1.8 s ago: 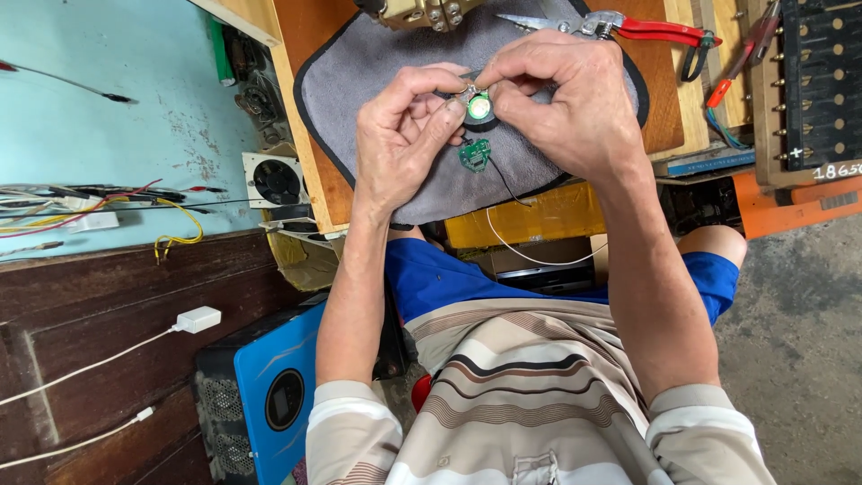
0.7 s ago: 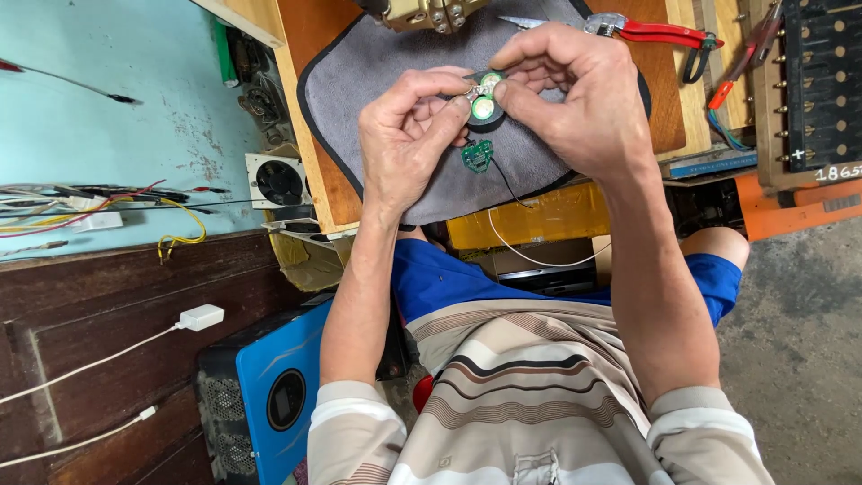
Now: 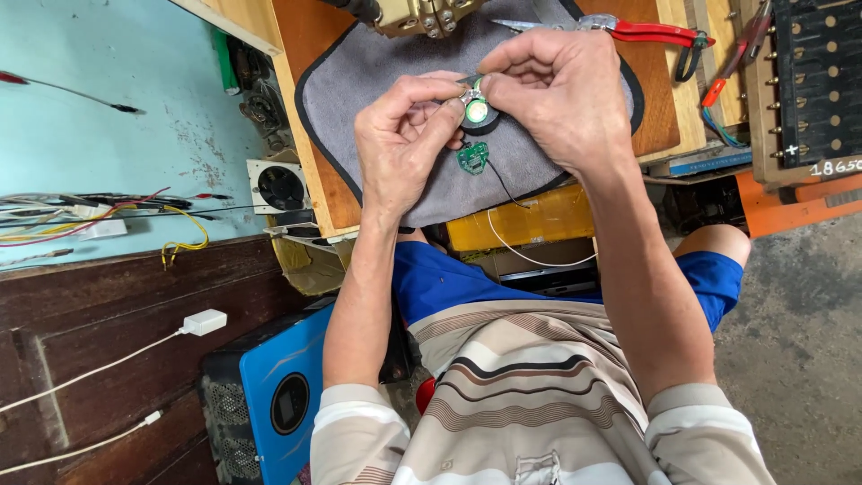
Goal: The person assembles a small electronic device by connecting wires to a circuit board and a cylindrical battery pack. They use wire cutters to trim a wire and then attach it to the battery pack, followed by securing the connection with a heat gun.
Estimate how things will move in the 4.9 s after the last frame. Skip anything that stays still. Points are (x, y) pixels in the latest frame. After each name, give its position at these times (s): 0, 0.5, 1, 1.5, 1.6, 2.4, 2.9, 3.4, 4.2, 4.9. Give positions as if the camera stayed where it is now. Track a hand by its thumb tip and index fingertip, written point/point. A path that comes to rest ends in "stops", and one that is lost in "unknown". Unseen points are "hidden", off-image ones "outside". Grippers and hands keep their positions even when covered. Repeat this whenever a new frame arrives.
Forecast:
red-handled snips: (603, 24) (603, 24) (603, 24) (603, 24) (603, 24) (603, 24) (599, 37) (680, 183) (515, 291) (509, 289)
small nickel strip: (470, 94) (467, 95) (465, 98) (464, 96) (463, 93) (462, 100) (454, 94) (467, 143) (473, 228) (469, 230)
left hand: (460, 105)/(462, 92) (451, 114)/(444, 81) (455, 126)/(454, 96) (457, 126)/(455, 97) (453, 124)/(449, 80) (455, 110)/(456, 100) (443, 100)/(444, 91) (459, 149)/(452, 127) (462, 233)/(440, 219) (456, 234)/(434, 234)
right hand: (480, 80)/(477, 72) (481, 84)/(470, 72) (485, 87)/(470, 69) (484, 86)/(469, 71) (482, 86)/(469, 71) (593, 44)/(599, 9) (591, 104)/(620, 43) (660, 209)/(657, 175) (506, 318)/(505, 280) (499, 314)/(502, 282)

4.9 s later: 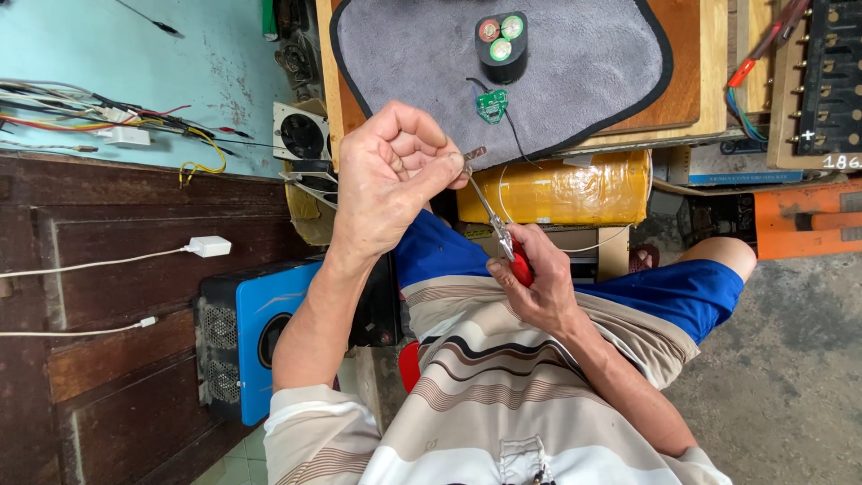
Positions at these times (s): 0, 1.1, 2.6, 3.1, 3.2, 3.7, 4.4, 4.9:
small nickel strip: (474, 154) (477, 167) (482, 171) (484, 171) (484, 171) (489, 171) stops
left hand: (461, 157)/(440, 151) (463, 173)/(444, 154) (469, 176)/(448, 162) (467, 176)/(448, 165) (468, 177)/(449, 166) (472, 176)/(450, 169) (472, 180)/(452, 176) (476, 183)/(459, 173)

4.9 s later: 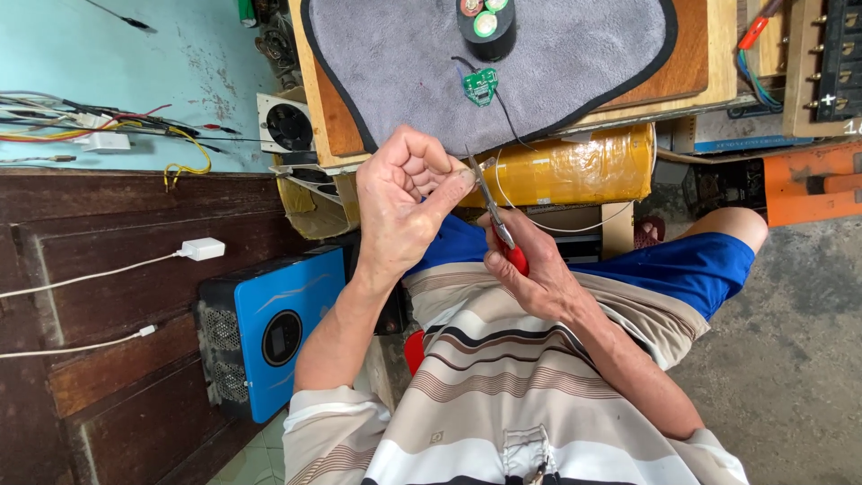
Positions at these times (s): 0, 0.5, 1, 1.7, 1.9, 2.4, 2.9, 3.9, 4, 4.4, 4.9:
red-handled snips: (504, 233) (504, 235) (504, 234) (511, 225) (512, 217) (505, 215) (499, 212) (430, 161) (429, 159) (426, 152) (427, 145)
small nickel strip: (483, 166) (487, 166) (489, 168) (493, 172) (494, 155) (495, 143) (488, 143) (416, 79) (415, 73) (411, 63) (414, 55)
left hand: (468, 173)/(449, 164) (472, 174)/(456, 164) (474, 176)/(456, 165) (490, 181)/(475, 157) (488, 176)/(486, 158) (480, 155)/(487, 159) (476, 156)/(484, 163) (403, 91)/(412, 102) (404, 89)/(411, 95) (401, 82)/(409, 89) (405, 75)/(411, 81)
right hand: (488, 252)/(480, 223) (487, 252)/(480, 217) (490, 251)/(485, 217) (492, 248)/(490, 204) (494, 239)/(494, 190) (488, 242)/(483, 195) (478, 253)/(475, 198) (428, 218)/(415, 191) (424, 215)/(414, 191) (417, 211)/(406, 189) (415, 202)/(406, 185)

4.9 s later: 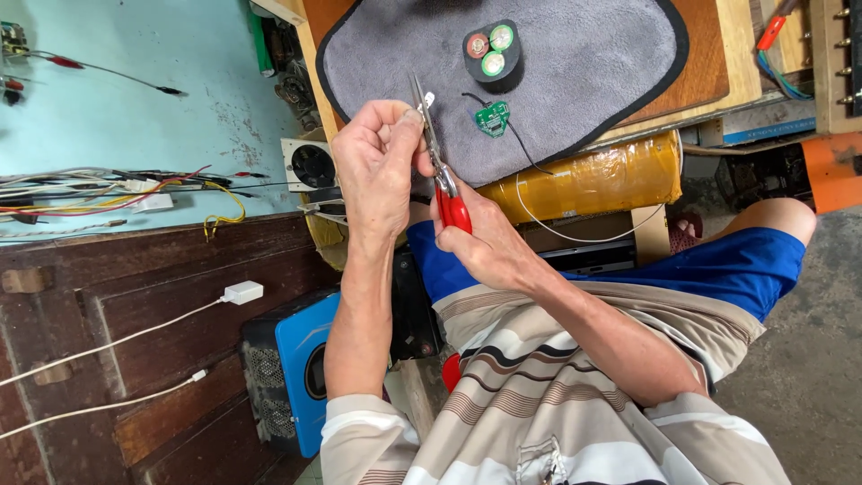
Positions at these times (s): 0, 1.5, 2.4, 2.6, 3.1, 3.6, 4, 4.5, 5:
red-handled snips: (446, 181) (445, 171) (441, 171) (441, 171) (439, 172) (439, 171) (471, 218) (614, 30) (591, 57)
small nickel strip: (426, 102) (425, 93) (408, 109) (408, 110) (407, 110) (405, 109) (344, 109) (385, 96) (379, 94)
left hand: (418, 121)/(424, 126) (417, 112)/(424, 117) (396, 101)/(397, 113) (394, 102)/(398, 112) (394, 101)/(399, 112) (392, 99)/(398, 112) (341, 116)/(349, 119) (385, 124)/(397, 108) (397, 108)/(398, 117)
right hand: (440, 237)/(429, 221) (436, 228)/(429, 216) (440, 229)/(439, 216) (438, 228)/(438, 214) (436, 221)/(437, 212) (435, 217)/(429, 157) (458, 258)/(449, 193) (590, 72)/outside (562, 107)/(600, 40)

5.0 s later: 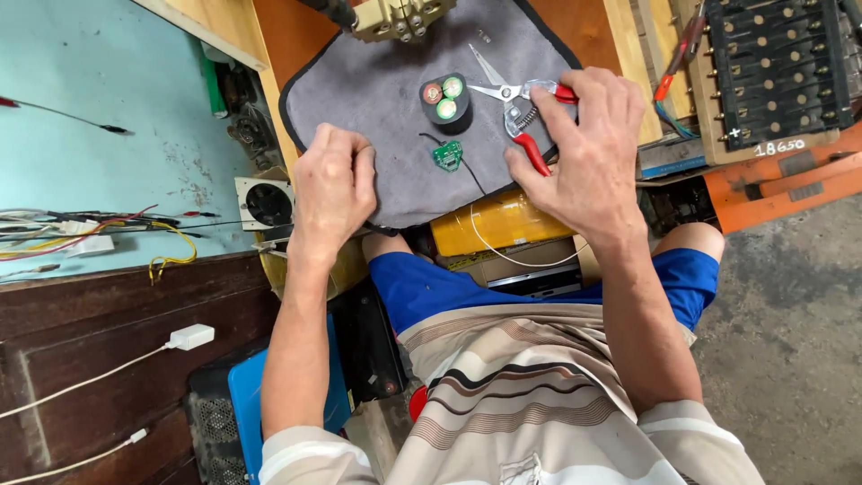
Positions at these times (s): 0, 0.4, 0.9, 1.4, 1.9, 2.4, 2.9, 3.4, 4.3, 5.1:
small nickel strip: (346, 134) (342, 132) (454, 207) (429, 160) (404, 113) (445, 118) (435, 109) (427, 107) (406, 76) (442, 87)
left hand: (362, 146)/(362, 155) (343, 140)/(347, 150) (452, 216)/(465, 216) (450, 190)/(464, 177) (391, 127)/(398, 117) (434, 118)/(412, 112) (431, 121)/(407, 98) (425, 113)/(414, 111) (400, 86)/(394, 60) (414, 103)/(433, 87)
right hand: (510, 146)/(537, 92) (509, 39)/(494, 38) (459, 219)/(452, 212) (503, 148)/(508, 161) (554, 11)/(543, 15) (452, 110)/(457, 108) (444, 101)/(464, 120) (433, 98)/(458, 119) (456, 66)/(451, 53) (455, 80)/(438, 74)

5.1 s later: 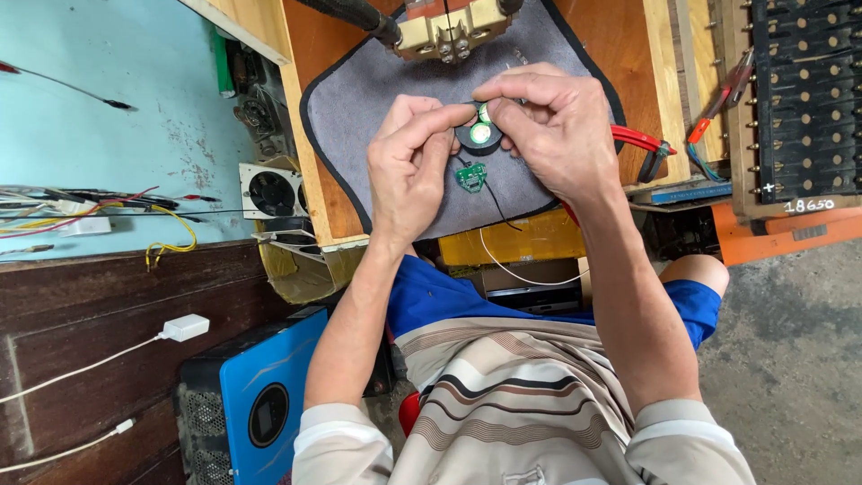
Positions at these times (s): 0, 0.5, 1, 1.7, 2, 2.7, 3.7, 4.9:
left hand: (447, 124)/(470, 111) (441, 136)/(468, 117) (443, 133)/(468, 116) (477, 148)/(474, 115) (481, 149)/(472, 117) (478, 147)/(476, 113) (480, 149)/(468, 121) (470, 149)/(459, 112)
right hand: (492, 104)/(475, 97) (494, 106)/(480, 100) (490, 111)/(480, 112) (493, 110)/(491, 115) (493, 113)/(495, 111) (503, 107)/(499, 111) (504, 123)/(512, 112) (553, 69)/(549, 53)

